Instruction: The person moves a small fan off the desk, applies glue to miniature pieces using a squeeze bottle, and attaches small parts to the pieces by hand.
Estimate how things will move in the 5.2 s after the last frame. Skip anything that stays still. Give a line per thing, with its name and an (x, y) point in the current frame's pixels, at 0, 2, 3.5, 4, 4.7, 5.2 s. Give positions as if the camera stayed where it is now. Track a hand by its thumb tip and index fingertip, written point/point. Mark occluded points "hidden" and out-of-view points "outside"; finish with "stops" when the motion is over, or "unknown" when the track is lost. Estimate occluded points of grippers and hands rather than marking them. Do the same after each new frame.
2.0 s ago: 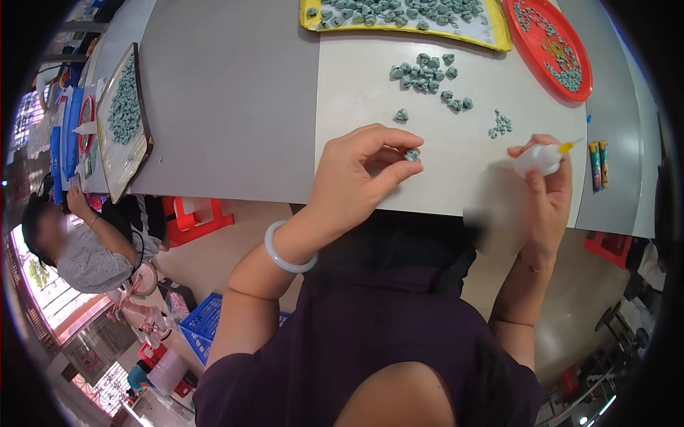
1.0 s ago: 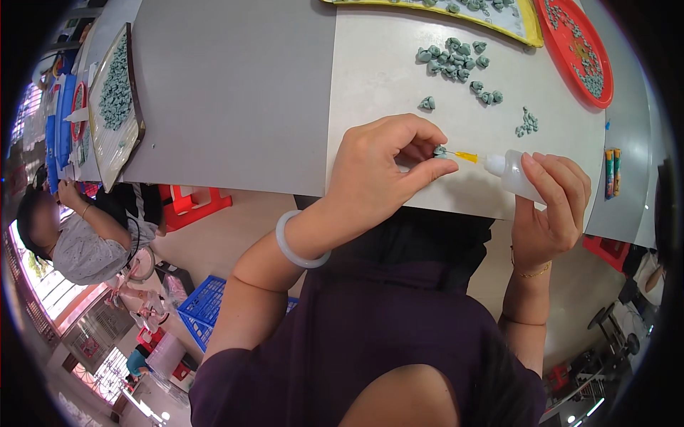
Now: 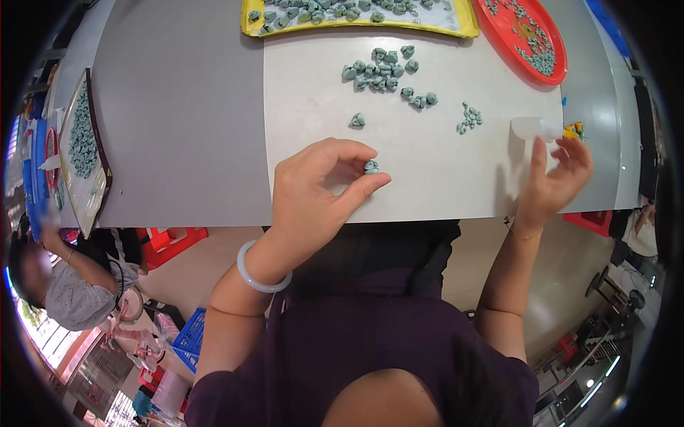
glue squeeze bottle with yellow needle tip: (533, 129) (533, 129) (533, 129) (533, 129) (478, 161) (469, 169)
teal miniature figurine: (371, 168) (376, 175) outside hidden hidden hidden
teal miniature figurine: (348, 73) (348, 73) (348, 73) hidden hidden (376, 163)
left hand: (380, 178)/(369, 157) (382, 184)/(379, 163) (328, 11)/outside (333, 90)/(331, 79) (370, 169)/(375, 152) (378, 176)/(375, 153)
right hand: (537, 139)/(562, 134) (394, 173)/(395, 169) (408, 159)/(402, 141) (443, 172)/(448, 150) (458, 170)/(469, 134) (477, 163)/(475, 146)

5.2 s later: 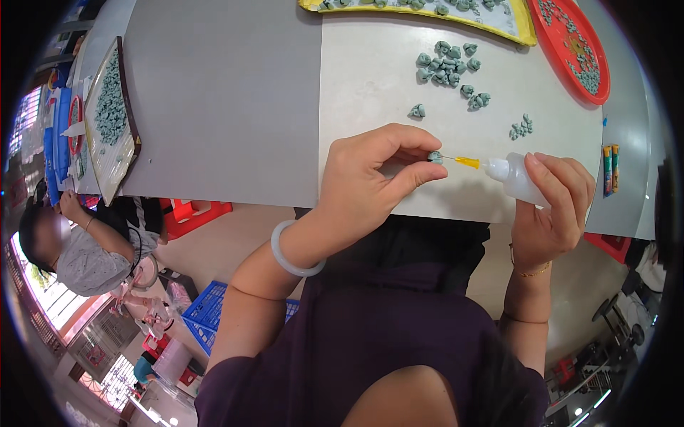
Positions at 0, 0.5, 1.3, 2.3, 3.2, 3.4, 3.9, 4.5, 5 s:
glue squeeze bottle with yellow needle tip: (519, 176) (521, 176) (577, 153) stops
teal miniature figurine: (435, 157) (434, 158) (426, 157) (424, 157) (428, 157) (428, 156) (428, 157) (432, 164) (430, 181)
tiny teal part: hidden hidden hidden (459, 158) (466, 163) (468, 163) (469, 160) (438, 163) hidden
left hand: (431, 170)/(433, 146) (440, 173)/(433, 146) (421, 166)/(424, 142) (428, 170)/(427, 143) (432, 170)/(428, 143) (433, 170)/(430, 143) (430, 170)/(429, 143) (430, 172)/(436, 149) (423, 187)/(436, 167)
right hand: (525, 171)/(529, 155) (524, 173)/(528, 155) (577, 157)/(604, 158) (480, 166)/(474, 156) (503, 172)/(502, 163) (479, 175)/(484, 166) (485, 166)/(483, 162) (453, 170)/(453, 165) (438, 178)/(445, 165)

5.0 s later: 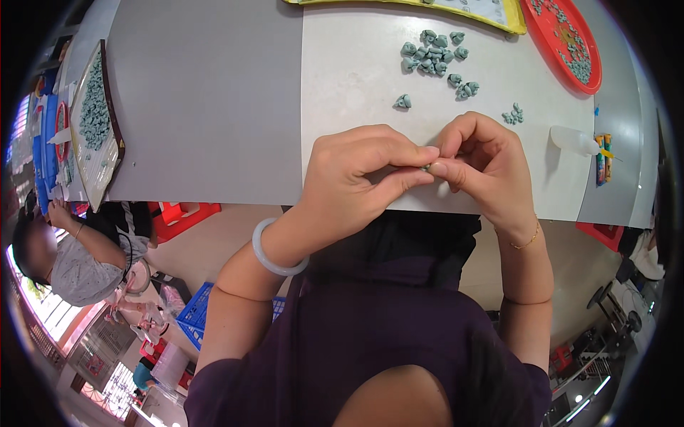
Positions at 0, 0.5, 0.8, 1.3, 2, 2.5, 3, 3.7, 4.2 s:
glue squeeze bottle with yellow needle tip: (572, 141) (572, 141) (572, 141) (572, 141) (572, 141) (572, 141) (572, 141) (570, 135) (509, 162)
teal miniature figurine: (426, 168) (425, 154) (398, 163) (402, 150) (425, 148) (420, 154) hidden hidden hidden
teal miniature figurine: (402, 101) (402, 101) (402, 101) (402, 101) (402, 101) (402, 101) (402, 101) (411, 125) (418, 144)
left hand: (419, 174)/(432, 153) (410, 151)/(419, 143) (391, 160)/(399, 150) (393, 147)/(400, 138) (407, 145)/(419, 138) (413, 161)/(419, 143) (385, 43)/(383, 20) (419, 153)/(422, 144) (422, 159)/(417, 137)
right hand: (434, 165)/(440, 152) (435, 163)/(440, 157) (407, 172)/(413, 162) (412, 158)/(416, 144) (430, 157)/(436, 143) (424, 163)/(431, 145) (436, 158)/(436, 135) (562, 133)/(577, 116) (503, 159)/(512, 140)

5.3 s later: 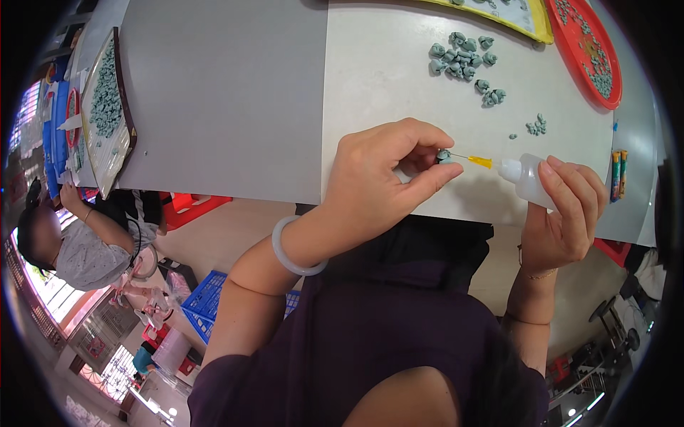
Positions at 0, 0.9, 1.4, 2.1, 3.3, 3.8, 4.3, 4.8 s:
glue squeeze bottle with yellow needle tip: (532, 179) (587, 157) stops
teal miniature figurine: (444, 156) (443, 157) (446, 159) (450, 158) (452, 173) (446, 171) (442, 126) hidden
tiny teal part: (512, 136) (512, 136) (494, 138) (493, 146) hidden hidden hidden hidden
left hand: (452, 168)/(445, 143) (448, 170)/(441, 144) (452, 171)/(446, 146) (449, 169)/(456, 144) (443, 186)/(453, 157) (435, 167)/(449, 157) (430, 138)/(438, 112) (431, 51)/(447, 40)
right hand: (539, 176)/(543, 163) (527, 148)/(532, 144) (504, 145)/(507, 143) (508, 150)/(509, 148) (458, 179)/(461, 167) (453, 173)/(458, 168) (456, 163)/(465, 155) (460, 166)/(463, 160)

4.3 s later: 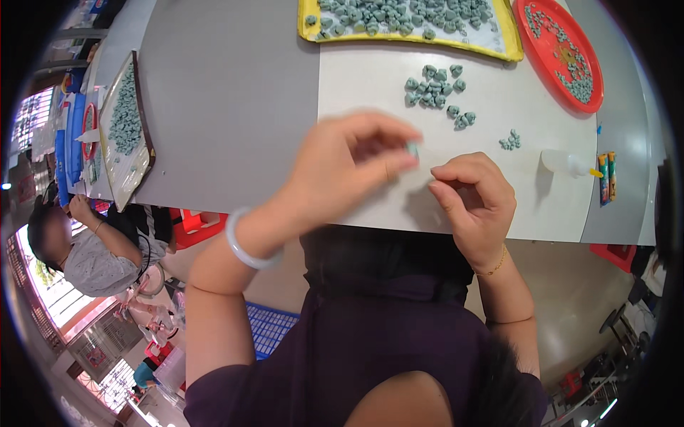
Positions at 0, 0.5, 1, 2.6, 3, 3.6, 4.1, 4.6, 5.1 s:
glue squeeze bottle with yellow needle tip: (561, 163) (561, 163) (561, 163) (500, 188) (520, 184) (558, 158) stops
teal miniature figurine: (411, 84) (417, 81) hidden (424, 167) (424, 167) (415, 169) (419, 169) (421, 168) (426, 174)
tiny teal part: hidden hidden hidden hidden hidden hidden (472, 156) (472, 157) (433, 178)
left hand: (405, 161)/(413, 138) (408, 83)/(422, 71) (388, 182)/(394, 172) (430, 182)/(424, 159) (429, 182)/(426, 158) (420, 182)/(420, 155) (426, 180)/(422, 156) (427, 181)/(429, 155) (428, 186)/(423, 164)
right hand: (432, 181)/(438, 174) (436, 184)/(437, 178) (572, 178)/(594, 161) (508, 185)/(505, 170) (519, 185)/(525, 167) (524, 158)/(531, 151) (484, 160)/(486, 154) (486, 159)/(484, 155) (443, 177)/(445, 171)

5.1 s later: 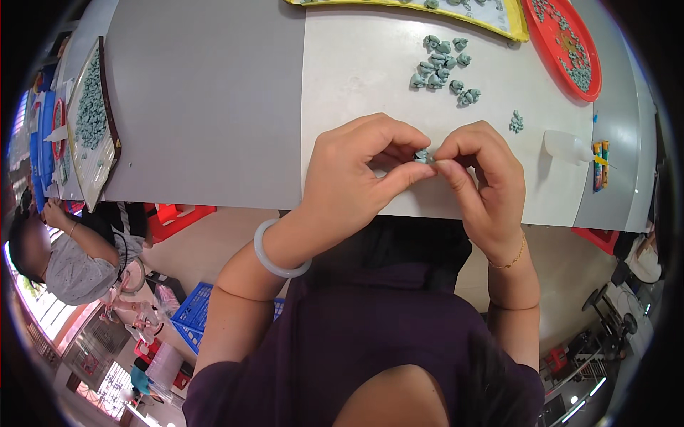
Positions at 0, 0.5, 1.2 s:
left hand: (426, 169)/(421, 144) (426, 182)/(421, 161) (406, 160)/(418, 153)
right hand: (442, 160)/(446, 153) (433, 168)/(439, 150) (423, 169)/(432, 161)

